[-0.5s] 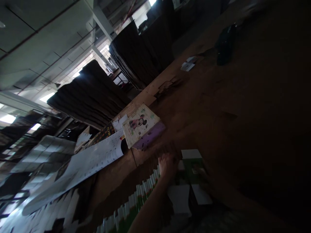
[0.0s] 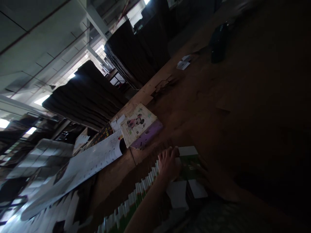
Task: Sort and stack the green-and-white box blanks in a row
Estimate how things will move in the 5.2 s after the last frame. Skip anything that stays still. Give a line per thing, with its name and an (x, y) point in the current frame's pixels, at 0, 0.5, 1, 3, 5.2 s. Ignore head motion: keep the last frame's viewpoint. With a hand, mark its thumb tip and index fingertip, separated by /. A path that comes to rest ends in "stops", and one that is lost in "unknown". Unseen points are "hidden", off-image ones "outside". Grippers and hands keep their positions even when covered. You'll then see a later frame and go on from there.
green-and-white box blank: (192, 171) (195, 168) (181, 173) hidden hidden
left hand: (180, 162)/(177, 148) (181, 158)/(176, 144) (176, 154)/(177, 154) (178, 153)/(179, 154) (180, 153)/(181, 154)
right hand: (195, 177)/(189, 163) (217, 162)/(207, 151) (226, 147)/(220, 145) unknown

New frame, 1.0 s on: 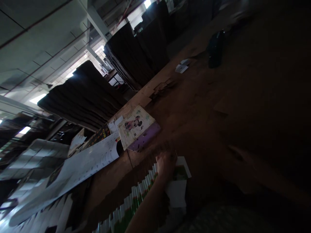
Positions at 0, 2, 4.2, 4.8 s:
left hand: (174, 158)/(175, 157) (175, 156)/(177, 157) (178, 156)/(178, 158) (189, 162)/(184, 149)

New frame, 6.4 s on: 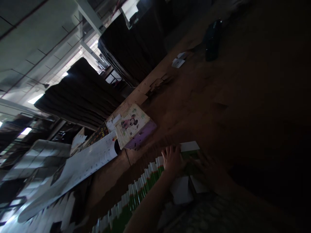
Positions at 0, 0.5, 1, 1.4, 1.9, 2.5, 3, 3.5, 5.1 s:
green-and-white box blank: (193, 166) (196, 164) (180, 170) hidden hidden hidden hidden hidden hidden
green-and-white box blank: hidden hidden hidden (195, 164) (193, 164) (186, 159) (181, 170) hidden hidden
left hand: (184, 156)/(180, 147) (180, 147)/(176, 139) (175, 149)/(176, 150) (174, 150)/(176, 151) (184, 154)/(179, 145) (175, 140)/(174, 137) (175, 148)/(176, 150) (176, 150)/(177, 151) (176, 148)/(178, 149)
right hand: (194, 171)/(188, 158) (206, 161)/(203, 158) unknown

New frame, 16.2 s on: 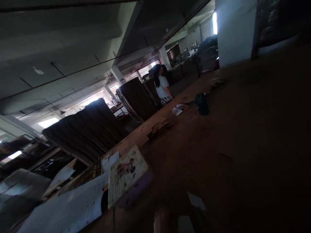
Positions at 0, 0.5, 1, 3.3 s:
left hand: (176, 203)/(174, 198) (172, 212)/(177, 212) (175, 215)/(177, 217) (181, 212)/(183, 214)

